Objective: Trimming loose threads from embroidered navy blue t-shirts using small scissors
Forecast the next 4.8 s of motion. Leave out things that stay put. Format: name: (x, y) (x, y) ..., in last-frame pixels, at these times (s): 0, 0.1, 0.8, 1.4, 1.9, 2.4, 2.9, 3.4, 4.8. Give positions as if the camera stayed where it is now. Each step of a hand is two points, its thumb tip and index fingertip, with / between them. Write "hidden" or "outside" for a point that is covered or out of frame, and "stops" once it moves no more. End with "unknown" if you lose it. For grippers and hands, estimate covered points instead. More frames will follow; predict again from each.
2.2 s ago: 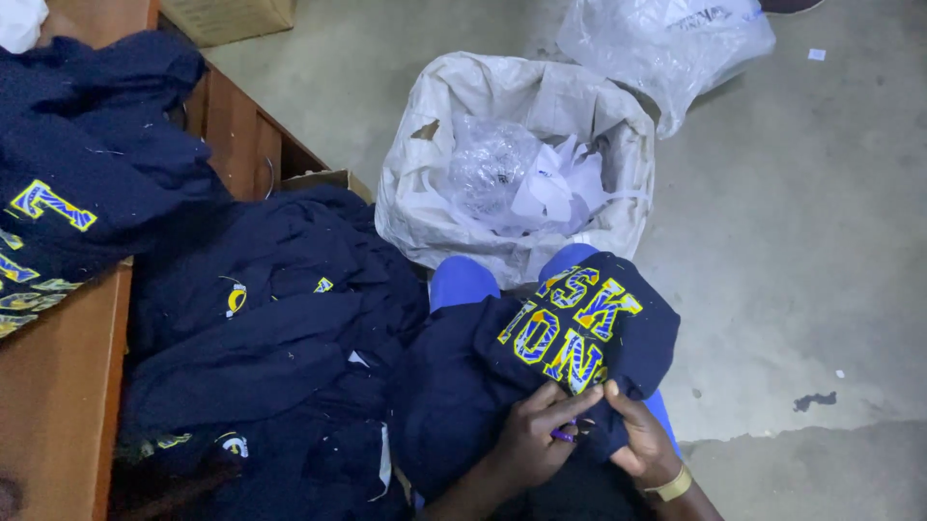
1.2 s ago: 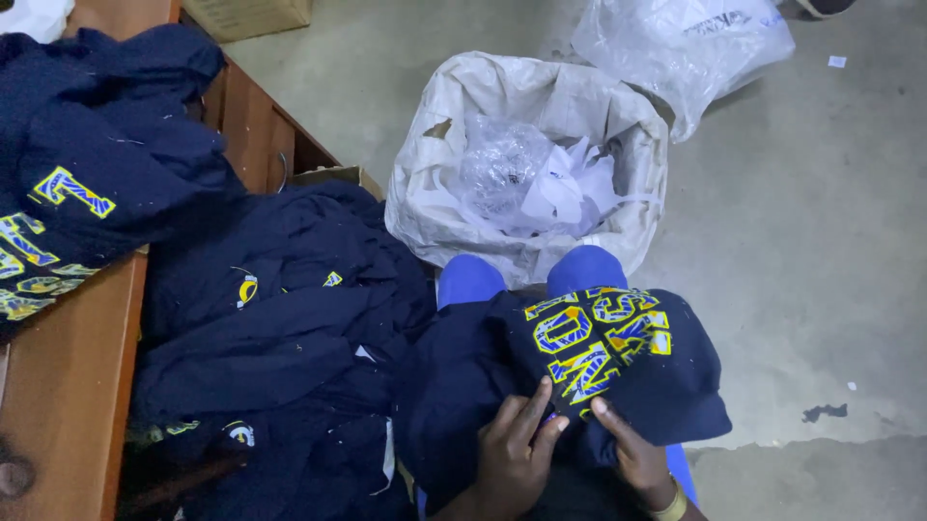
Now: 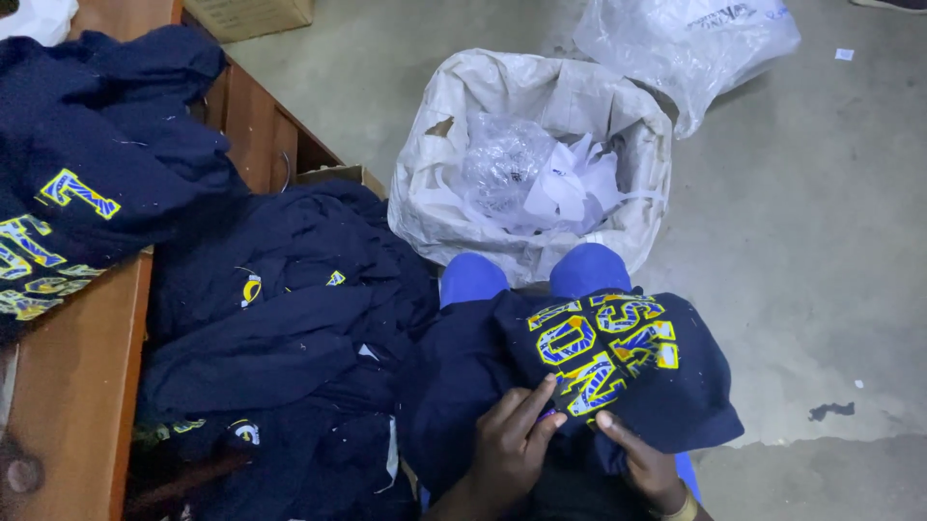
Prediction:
small purple thread snips: (553, 412) (556, 411) (558, 414) (564, 415) (539, 413) (544, 413) (542, 410) (541, 412) (459, 369)
left hand: (559, 416)/(550, 379) (561, 414)/(556, 379) (562, 416)/(555, 380) (568, 416)/(568, 384) (549, 414)/(542, 381) (556, 420)/(546, 388) (548, 417)/(537, 388) (553, 418)/(543, 388) (497, 376)/(506, 355)
right hand: (616, 443)/(602, 421) (614, 445)/(597, 424) (616, 447)/(596, 427) (618, 451)/(601, 432) (617, 452)/(613, 429) (624, 433)/(613, 398) (631, 431)/(627, 395) (636, 455)/(652, 382) (834, 380)/(814, 373)

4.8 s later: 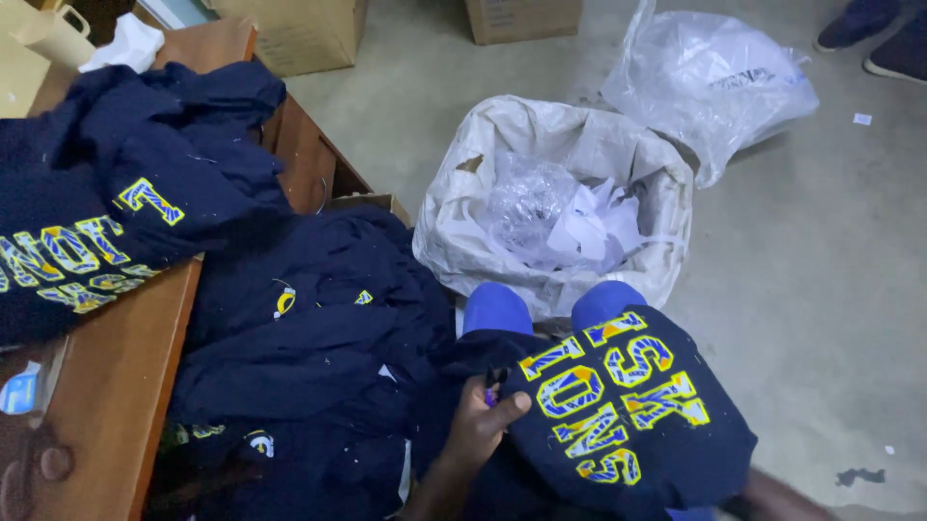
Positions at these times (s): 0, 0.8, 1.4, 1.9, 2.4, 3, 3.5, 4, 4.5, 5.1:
navy embroidered t-shirt: (594, 408) (589, 426) (580, 432) (580, 433) (576, 427) stops
small purple thread snips: (492, 388) (497, 382) (552, 404) (558, 405) (572, 410) (571, 405) hidden hidden hidden (579, 410)
left hand: (530, 397)/(538, 378) (526, 380)/(501, 347) (569, 428)/(577, 392) (562, 425)/(578, 400) (584, 438)/(584, 403) (577, 427)/(579, 397) (596, 440)/(587, 407) (589, 439)/(584, 406) (586, 436)/(576, 405) (594, 432)/(584, 395)
right hand: (868, 432)/(846, 424) (667, 432)/(628, 403) (654, 429)/(620, 403) (661, 431)/(632, 405) (661, 416)/(631, 394) (662, 436)/(644, 409) (655, 460)/(647, 426) (653, 444)/(638, 418) (654, 453)/(643, 423) (635, 478)/(634, 443)

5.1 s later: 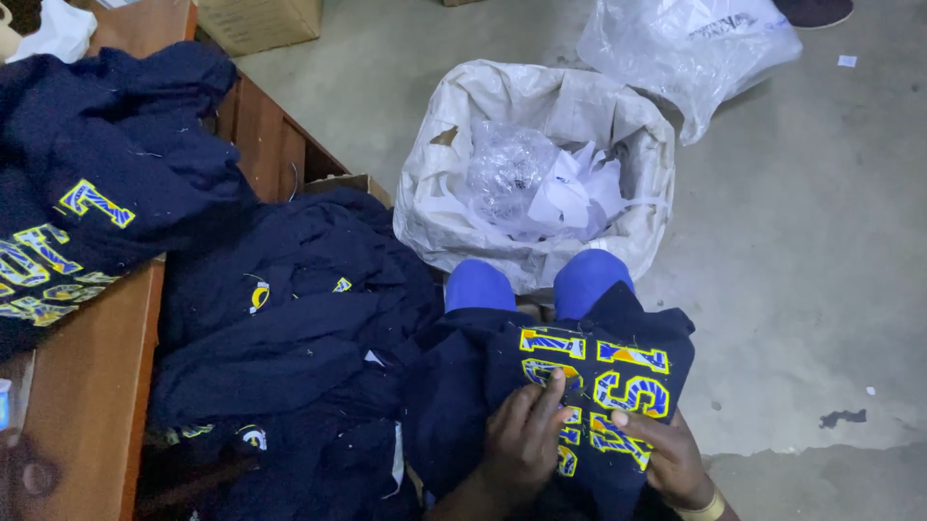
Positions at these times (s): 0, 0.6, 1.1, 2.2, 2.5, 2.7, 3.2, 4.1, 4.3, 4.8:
navy embroidered t-shirt: (550, 405) (559, 409) (553, 396) (559, 388) (566, 384) (563, 378) (561, 386) (554, 392) stops
small purple thread snips: (555, 391) (505, 383) (552, 447) (517, 376) (521, 361) (495, 401) (502, 390) (515, 398) (516, 395) (526, 400)
left hand: (570, 412)/(559, 375) (539, 377)/(515, 336) (582, 463)/(610, 461) (544, 374)/(542, 350) (554, 375)/(543, 378) (539, 388)/(526, 398) (538, 382)/(516, 398) (529, 404)/(526, 373) (526, 401)/(525, 375) (523, 404)/(530, 383)
right hand: (618, 449)/(615, 415) (693, 389)/(608, 376) (627, 376)/(598, 370) (652, 340)/(621, 321) (589, 405)/(567, 386) (593, 402)/(589, 365) (582, 429)/(563, 383) (612, 395)/(578, 365) (619, 390)/(586, 371) (625, 389)/(585, 370)

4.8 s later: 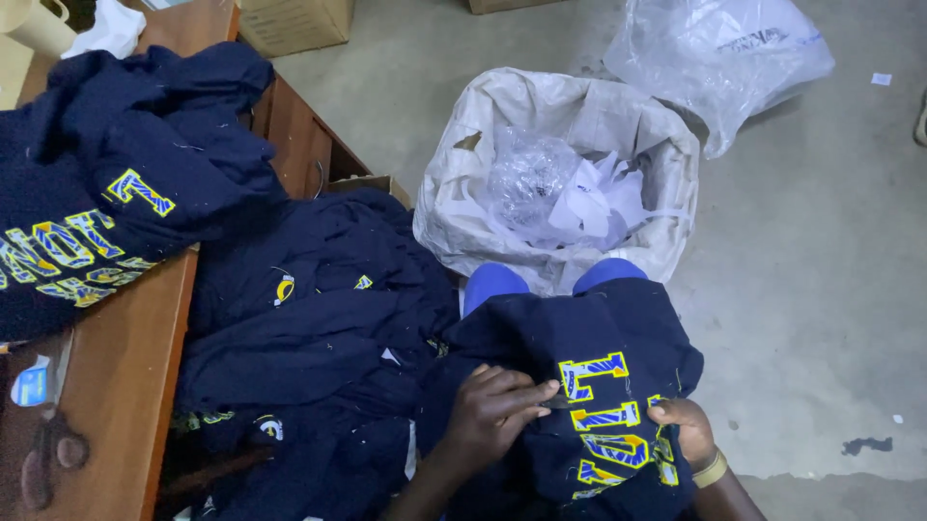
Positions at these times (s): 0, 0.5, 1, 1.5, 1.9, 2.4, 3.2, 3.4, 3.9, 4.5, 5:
small purple thread snips: (550, 404) (540, 433) (538, 399) (541, 399) (543, 398) (547, 399) (557, 402) (562, 404) (593, 391) (575, 391) (577, 384)
left hand: (546, 408)/(555, 387) (562, 428)/(545, 396) (556, 396)/(544, 364) (557, 400)/(543, 376) (560, 395)/(547, 374) (561, 397)/(546, 371) (562, 404)/(555, 381) (572, 405)/(563, 380) (597, 396)/(592, 377) (592, 395)/(584, 363) (588, 386)/(584, 361)
right hand: (649, 399)/(607, 378) (666, 436)/(644, 412) (636, 420)/(597, 379) (636, 422)/(614, 369) (635, 428)/(616, 388) (636, 429)/(612, 383) (634, 422)/(621, 401) (618, 436)/(612, 403) (613, 425)/(611, 398) (641, 424)/(635, 393) (648, 412)/(641, 379)

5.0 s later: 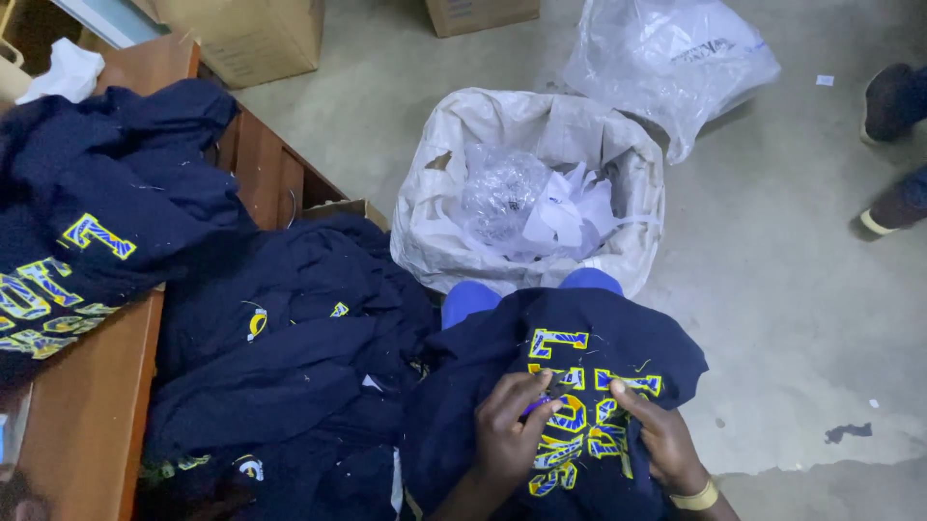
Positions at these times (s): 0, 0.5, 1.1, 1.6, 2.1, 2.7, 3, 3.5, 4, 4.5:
small purple thread snips: (545, 398) (561, 395) (546, 399) (526, 403) (511, 398) (529, 401) (545, 404) (546, 407) (537, 406) (546, 412)
left hand: (556, 399)/(550, 374) (566, 398)/(563, 380) (555, 401)/(552, 383) (548, 400)/(540, 370) (516, 386)/(515, 349) (547, 412)/(550, 381) (556, 411)/(561, 387) (547, 419)/(548, 388) (543, 412)/(548, 387) (555, 425)/(561, 404)
right hand: (623, 418)/(613, 385) (627, 422)/(614, 394) (629, 383)/(604, 382) (627, 376)/(603, 370) (609, 404)/(597, 390) (626, 385)/(600, 379) (643, 427)/(629, 402) (635, 380)/(607, 377) (628, 383)/(601, 377) (612, 408)/(595, 381)

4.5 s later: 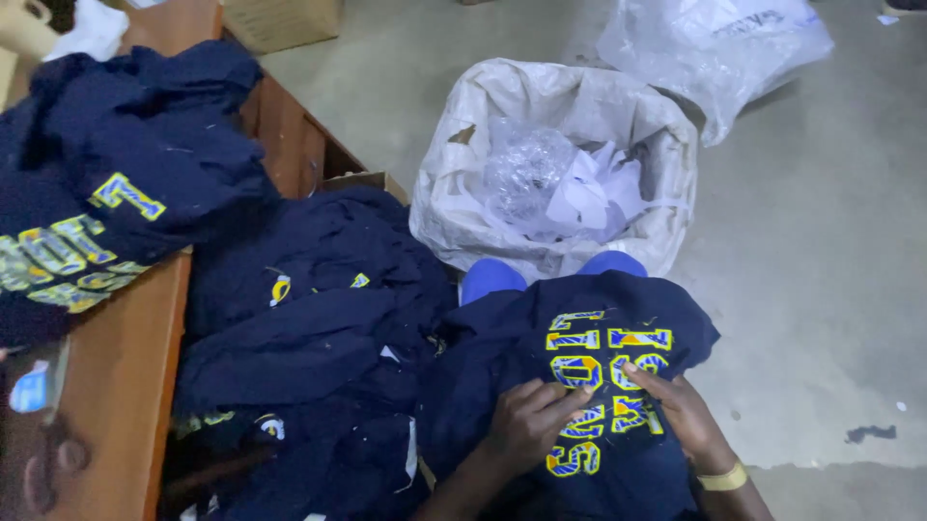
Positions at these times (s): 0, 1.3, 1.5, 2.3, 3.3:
small purple thread snips: (574, 395) (569, 410) (580, 402) (588, 408) (590, 414)
left hand: (583, 409)/(590, 388) (578, 419)/(566, 387) (580, 415)/(574, 388) (592, 424)/(579, 390) (596, 424)/(590, 393)
right hand: (638, 396)/(622, 367) (634, 390)/(623, 367) (642, 390)/(638, 367) (636, 395)/(639, 365) (636, 430)/(640, 384)

